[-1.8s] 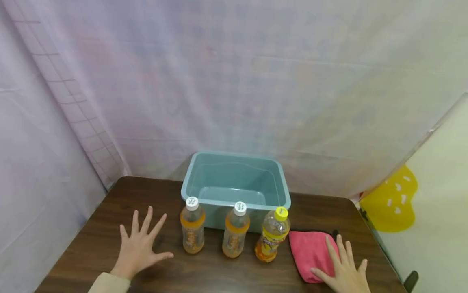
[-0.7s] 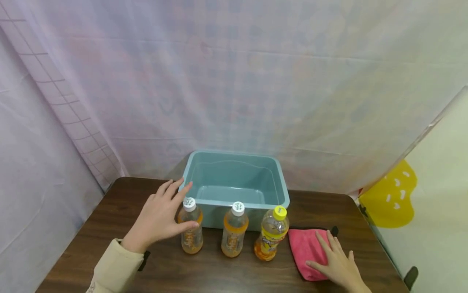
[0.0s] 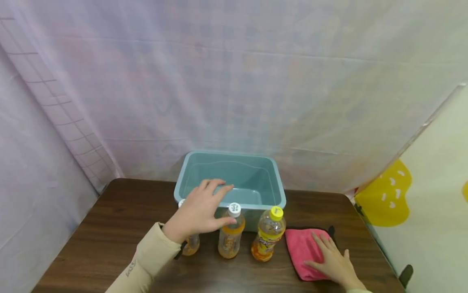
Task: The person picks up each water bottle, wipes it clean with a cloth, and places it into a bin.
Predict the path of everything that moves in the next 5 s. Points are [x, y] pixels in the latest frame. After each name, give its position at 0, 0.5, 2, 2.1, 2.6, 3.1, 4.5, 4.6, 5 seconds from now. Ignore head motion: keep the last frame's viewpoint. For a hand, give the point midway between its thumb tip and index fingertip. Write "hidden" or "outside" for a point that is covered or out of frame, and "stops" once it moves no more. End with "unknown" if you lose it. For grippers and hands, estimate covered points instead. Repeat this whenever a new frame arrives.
left hand: [242, 202] [262, 207] [282, 215] [282, 215] [282, 218] stops
right hand: [312, 245] [308, 246] [307, 249] [307, 249] [307, 249] [307, 250] [307, 256] [307, 256] [308, 251]

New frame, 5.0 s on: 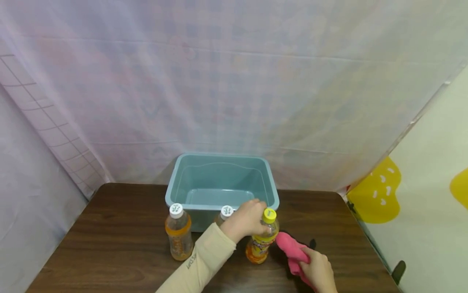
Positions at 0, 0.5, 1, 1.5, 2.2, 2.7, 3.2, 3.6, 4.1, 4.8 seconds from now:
pink cloth with dark edging: [297, 256] [303, 244] [292, 236] [282, 236] [278, 250] [275, 257] [281, 244] [282, 235] [283, 240] [274, 260]
right hand: [302, 251] [309, 237] [295, 230] [284, 229] [279, 244] [276, 247] [284, 235] [284, 225] [285, 234] [275, 249]

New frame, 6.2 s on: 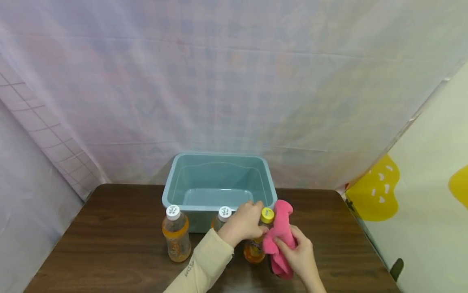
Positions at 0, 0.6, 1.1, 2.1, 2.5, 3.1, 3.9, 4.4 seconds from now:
pink cloth with dark edging: [280, 238] [273, 254] [270, 261] [290, 252] [289, 239] [285, 233] [283, 243] [273, 259]
right hand: [282, 229] [276, 246] [273, 252] [291, 248] [292, 232] [286, 225] [285, 238] [275, 252]

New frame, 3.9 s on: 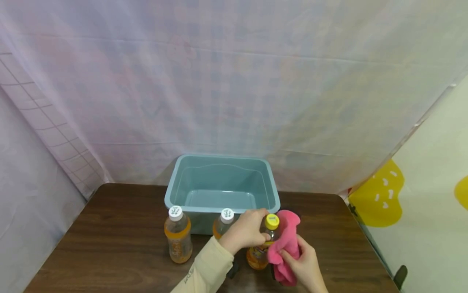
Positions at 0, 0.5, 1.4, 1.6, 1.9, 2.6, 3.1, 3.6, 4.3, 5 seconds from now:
pink cloth with dark edging: [285, 247] [274, 262] [286, 244] [283, 238] [286, 243] [275, 258] [274, 262] [282, 251] [288, 243] [281, 254]
right hand: [287, 241] [277, 256] [288, 235] [286, 231] [289, 237] [278, 253] [278, 255] [286, 243] [289, 234] [283, 249]

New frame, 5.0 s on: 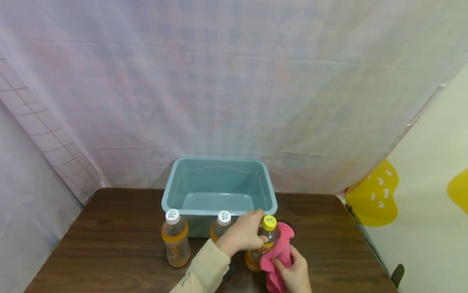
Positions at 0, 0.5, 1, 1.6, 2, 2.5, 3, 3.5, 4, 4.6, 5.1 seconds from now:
pink cloth with dark edging: [279, 256] [272, 265] [283, 260] [297, 256] [290, 246] [288, 241] [286, 251] [275, 264] [277, 261] [284, 240] [287, 247]
right hand: [280, 251] [275, 257] [287, 259] [299, 254] [292, 239] [288, 231] [287, 243] [278, 257] [280, 253] [287, 231] [289, 240]

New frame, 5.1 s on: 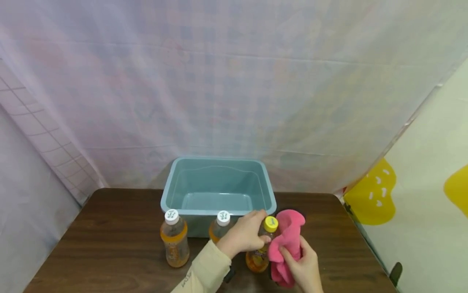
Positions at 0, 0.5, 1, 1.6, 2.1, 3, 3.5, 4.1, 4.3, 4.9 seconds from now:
pink cloth with dark edging: [286, 247] [275, 263] [276, 260] [283, 240] [285, 250] [275, 265] [293, 253] [290, 236] [288, 237] [287, 249]
right hand: [288, 239] [278, 256] [281, 254] [286, 230] [287, 244] [279, 258] [295, 247] [292, 230] [290, 231] [288, 244]

